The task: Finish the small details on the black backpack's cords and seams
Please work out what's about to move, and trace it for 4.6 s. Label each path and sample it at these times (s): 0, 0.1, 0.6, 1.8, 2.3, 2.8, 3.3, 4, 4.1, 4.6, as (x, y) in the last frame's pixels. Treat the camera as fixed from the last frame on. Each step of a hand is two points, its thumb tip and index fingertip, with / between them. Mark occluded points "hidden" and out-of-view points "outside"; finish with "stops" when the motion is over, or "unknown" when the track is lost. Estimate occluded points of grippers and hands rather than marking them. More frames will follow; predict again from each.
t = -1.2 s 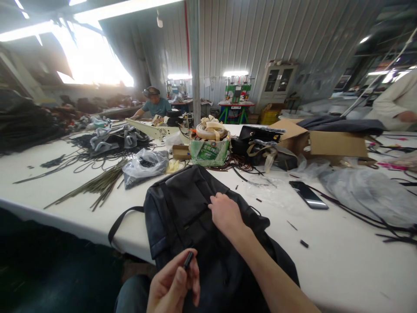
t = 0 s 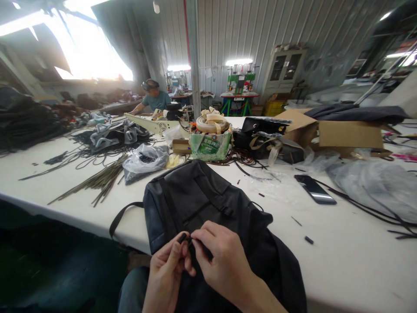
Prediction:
small black plastic cord end cap: (183, 237) (183, 238) (183, 242) (184, 249) (177, 240) (170, 243) (169, 242) (185, 250) (186, 251) (191, 255)
left hand: (181, 242)/(188, 236) (181, 243)/(188, 237) (181, 246)/(188, 239) (185, 255)/(189, 243) (174, 245)/(182, 237) (170, 247)/(178, 239) (168, 246)/(175, 240) (182, 253)/(189, 245) (184, 255)/(191, 247) (190, 260)/(195, 250)
right hand: (198, 241)/(193, 248) (198, 240)/(192, 246) (194, 244)/(190, 251) (193, 248)/(187, 252) (218, 269)/(208, 254) (210, 263)/(194, 250) (224, 273)/(205, 267) (209, 266)/(198, 261) (206, 267)/(197, 262) (205, 263)/(199, 266)

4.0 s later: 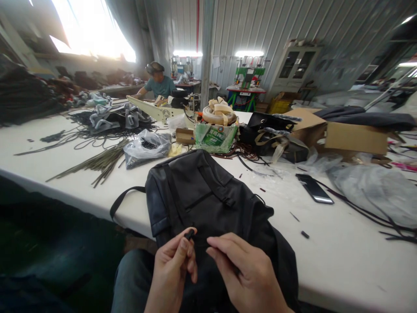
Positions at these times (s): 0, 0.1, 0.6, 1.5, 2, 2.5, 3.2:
small black plastic cord end cap: (190, 234) (191, 235) (196, 239) (197, 243) (201, 248) (201, 252) (201, 253)
left hand: (188, 237)/(193, 230) (190, 239)/(195, 232) (196, 243)/(198, 235) (198, 249)/(200, 239) (203, 253)/(204, 243) (201, 260)/(203, 246) (200, 263)/(204, 247)
right hand: (216, 250)/(206, 244) (212, 250)/(203, 245) (211, 247)/(204, 249) (208, 250)/(204, 258) (210, 253)/(208, 267) (214, 261)/(206, 260) (213, 260)/(205, 262)

